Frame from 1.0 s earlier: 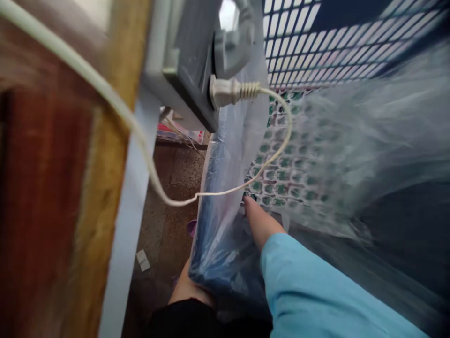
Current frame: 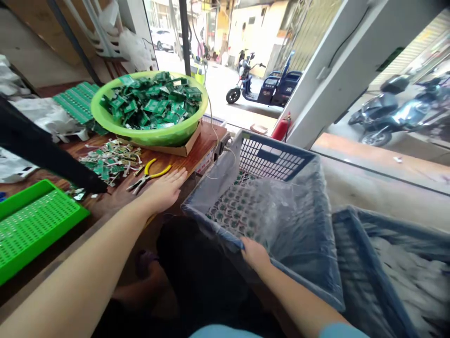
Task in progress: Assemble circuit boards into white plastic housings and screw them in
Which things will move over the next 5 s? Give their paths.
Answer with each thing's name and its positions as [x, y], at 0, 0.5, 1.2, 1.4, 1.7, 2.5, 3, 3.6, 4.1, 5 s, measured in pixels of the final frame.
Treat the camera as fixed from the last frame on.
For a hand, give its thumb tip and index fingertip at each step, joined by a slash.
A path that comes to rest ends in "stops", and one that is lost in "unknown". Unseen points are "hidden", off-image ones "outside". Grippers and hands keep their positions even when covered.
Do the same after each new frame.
right hand: [238, 249]/[239, 242] [239, 247]/[241, 241] [248, 252]/[240, 243] [247, 252]/[240, 243] [243, 252]/[240, 242] [249, 256]/[244, 248] [250, 255]/[247, 249] [247, 252]/[249, 251] [244, 254]/[246, 247] [245, 255]/[245, 248]

